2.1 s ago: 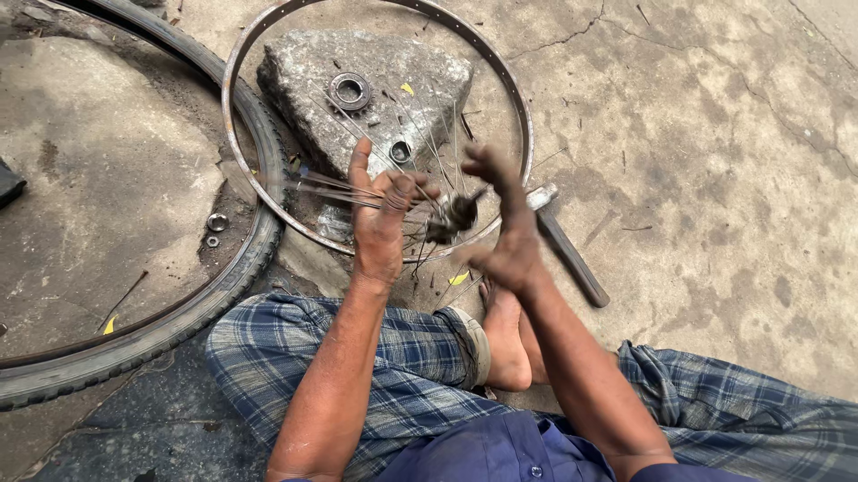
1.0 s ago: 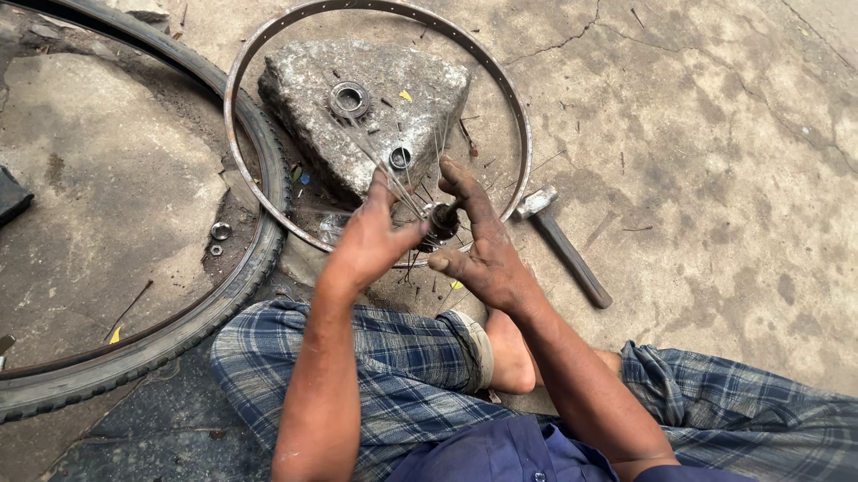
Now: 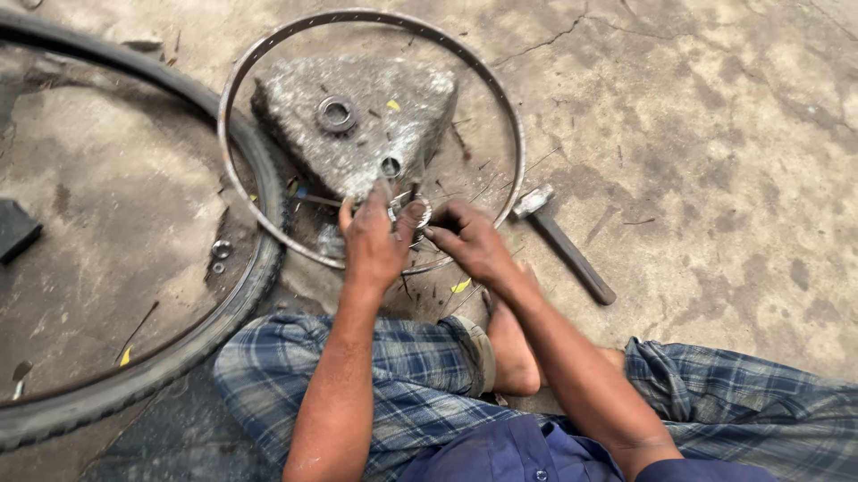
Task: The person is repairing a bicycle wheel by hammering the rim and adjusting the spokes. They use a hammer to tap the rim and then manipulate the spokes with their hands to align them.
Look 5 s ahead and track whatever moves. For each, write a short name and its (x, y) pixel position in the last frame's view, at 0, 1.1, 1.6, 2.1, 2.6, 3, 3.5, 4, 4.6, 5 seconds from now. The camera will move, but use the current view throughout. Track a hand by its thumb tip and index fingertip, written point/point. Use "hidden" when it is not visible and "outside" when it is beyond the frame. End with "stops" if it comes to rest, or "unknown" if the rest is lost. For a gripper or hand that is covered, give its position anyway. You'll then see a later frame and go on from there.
bicycle wheel hub with loose spokes: (412, 217) (397, 216) (396, 219) (398, 231) (408, 234) (420, 238) (382, 220) (388, 225) (387, 223) (397, 229)
left hand: (417, 204)/(385, 180) (400, 200)/(378, 180) (388, 203)/(383, 167) (375, 214)/(396, 178) (383, 217)/(404, 182) (409, 219)/(415, 188) (351, 193)/(363, 167) (372, 209)/(374, 179) (367, 206)/(371, 174) (383, 204)/(385, 183)
right hand: (429, 233)/(435, 228) (435, 224)/(436, 228) (442, 227)/(440, 221) (439, 228)/(438, 233) (448, 210)/(449, 183) (454, 199)/(459, 183) (514, 182)/(493, 159) (448, 217)/(445, 206) (442, 231)/(461, 175) (448, 239)/(465, 225)

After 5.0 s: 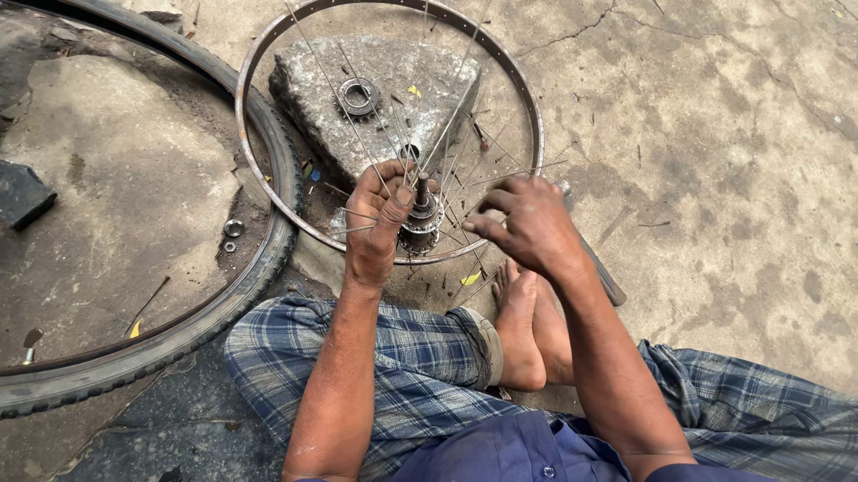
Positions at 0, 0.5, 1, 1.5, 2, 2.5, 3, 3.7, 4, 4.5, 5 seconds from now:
bicycle wheel hub with loose spokes: (421, 217) (417, 206) (420, 208) (442, 221) (447, 216) (437, 213) (388, 250) (393, 258) (399, 258) (384, 256) (378, 238)
left hand: (409, 190)/(410, 168) (403, 183)/(396, 159) (407, 180)/(408, 157) (450, 202)/(443, 167) (449, 217)/(446, 168) (420, 187)/(422, 159) (289, 224)/(367, 178) (306, 194)/(403, 186) (311, 192)/(412, 189) (300, 191)/(400, 180) (306, 178)/(402, 168)
right hand: (470, 229)/(487, 215) (517, 225)/(521, 221) (461, 240)/(444, 243) (509, 286)/(466, 273) (460, 296)/(436, 257) (574, 199)/(560, 183) (452, 269)/(449, 216) (459, 235)/(458, 180) (467, 229)/(470, 177) (475, 218)/(476, 169) (489, 208)/(492, 175)

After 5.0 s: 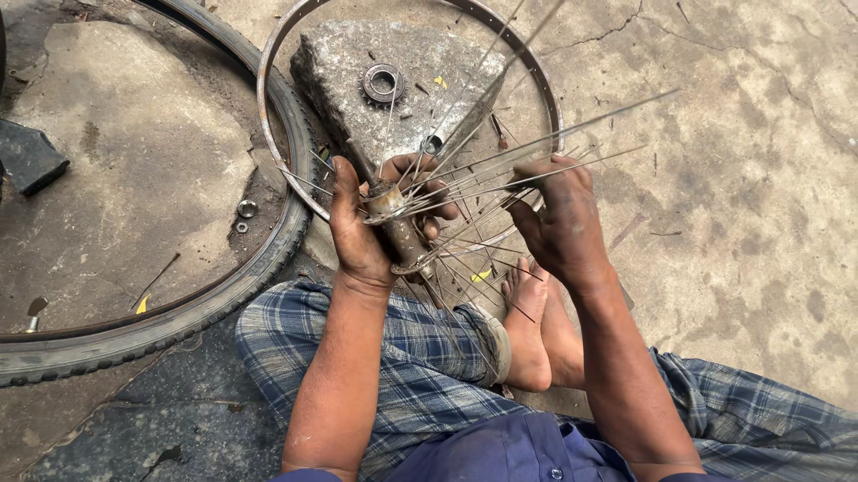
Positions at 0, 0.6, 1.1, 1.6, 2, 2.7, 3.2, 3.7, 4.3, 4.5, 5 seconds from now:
bicycle wheel hub with loose spokes: (397, 228) (420, 239) (419, 240) (424, 245) (427, 249) (425, 237) (426, 229) (451, 229) (455, 230) (442, 226) (445, 227)
left hand: (329, 161)/(426, 158) (352, 168)/(452, 174) (353, 170)/(448, 174) (360, 171)/(446, 174) (375, 179)/(451, 183) (398, 186)/(442, 170) (403, 180)/(442, 162) (447, 191)/(465, 179) (446, 186)/(467, 177) (421, 180)/(449, 173) (422, 178)/(445, 171)
right hand: (508, 205)/(515, 172) (468, 236)/(456, 200) (469, 239)/(457, 200) (480, 225)/(476, 204) (500, 256)/(506, 216) (518, 204)/(547, 223) (536, 218)/(550, 210) (584, 249)/(573, 241) (528, 212)/(534, 196) (510, 247)/(511, 252) (516, 215)/(509, 213)

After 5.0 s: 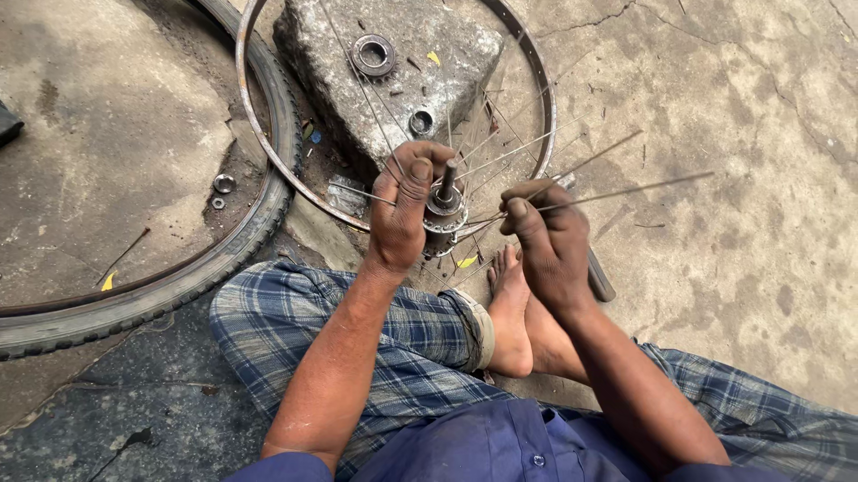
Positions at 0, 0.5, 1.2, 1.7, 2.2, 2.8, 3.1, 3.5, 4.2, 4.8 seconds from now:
bicycle wheel hub with loose spokes: (444, 217) (452, 223) (464, 226) (407, 212) (410, 213) (419, 225) (414, 226) (416, 227) (455, 228) (467, 234)
left hand: (424, 165)/(446, 159) (438, 172)/(461, 169) (455, 176)/(474, 170) (352, 162)/(397, 148) (349, 160)/(402, 150) (365, 169)/(422, 162) (360, 164)/(420, 162) (362, 166)/(421, 162) (423, 173)/(463, 170) (442, 182)/(477, 177)
right hand: (515, 209)/(508, 206) (523, 213)/(512, 217) (482, 247)/(524, 176) (472, 261)/(478, 231) (450, 269)/(451, 270) (460, 247)/(458, 236) (474, 239)/(476, 229) (466, 258)/(469, 242) (491, 241)/(505, 218) (497, 239)/(507, 233)

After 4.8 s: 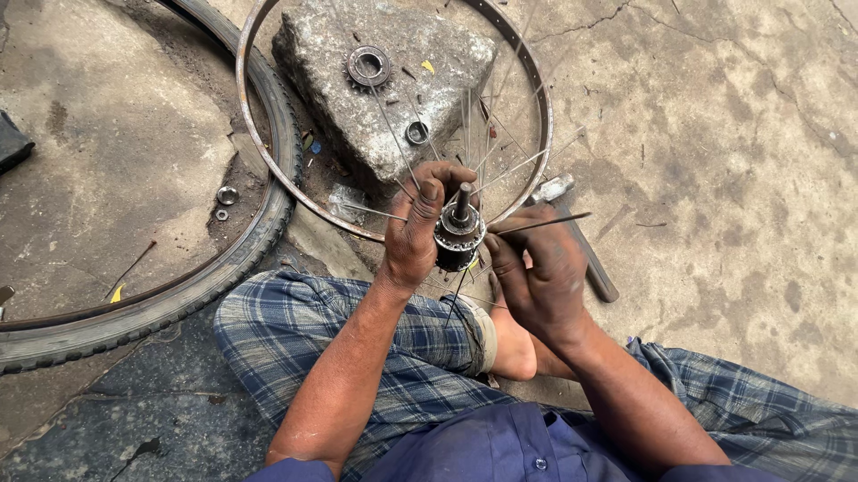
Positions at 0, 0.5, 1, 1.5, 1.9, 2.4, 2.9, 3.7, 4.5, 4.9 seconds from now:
bicycle wheel hub with loose spokes: (459, 234) (455, 237) (450, 240) (416, 223) (414, 226) (394, 215) (395, 215) (431, 222) (497, 260) (489, 260)
left hand: (431, 184)/(467, 177) (429, 184)/(465, 180) (424, 183)/(462, 182) (365, 163)/(408, 158) (356, 161)/(407, 158) (333, 161)/(380, 148) (335, 161)/(379, 148) (382, 175)/(421, 165) (506, 225)/(514, 212) (491, 213)/(506, 212)
right hand: (488, 238)/(498, 232) (492, 223)/(500, 222) (485, 232)/(492, 232) (475, 294)/(474, 272) (469, 271)/(461, 231) (455, 259)/(468, 243) (463, 261)/(476, 267) (450, 258)/(454, 244) (692, 273)/(687, 259) unknown

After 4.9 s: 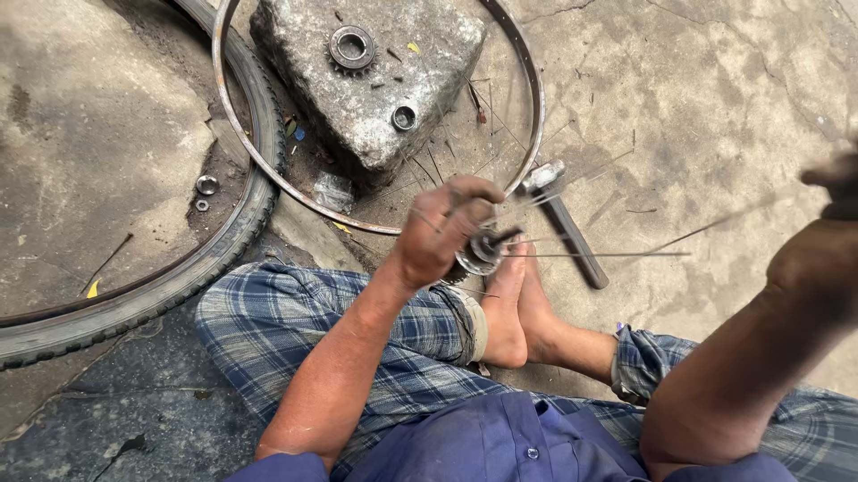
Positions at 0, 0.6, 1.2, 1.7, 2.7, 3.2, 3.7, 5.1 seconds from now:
bicycle wheel hub with loose spokes: (480, 252) (429, 235) (428, 236) (325, 173) (338, 204) (369, 205) (426, 231) (371, 217)
left hand: (481, 204)/(498, 202) (398, 171)/(435, 167) (392, 171)/(431, 166) (309, 151)/(303, 131) (323, 185)/(321, 180) (341, 167)/(362, 159) (365, 166)/(408, 160) (301, 159)/(351, 139)

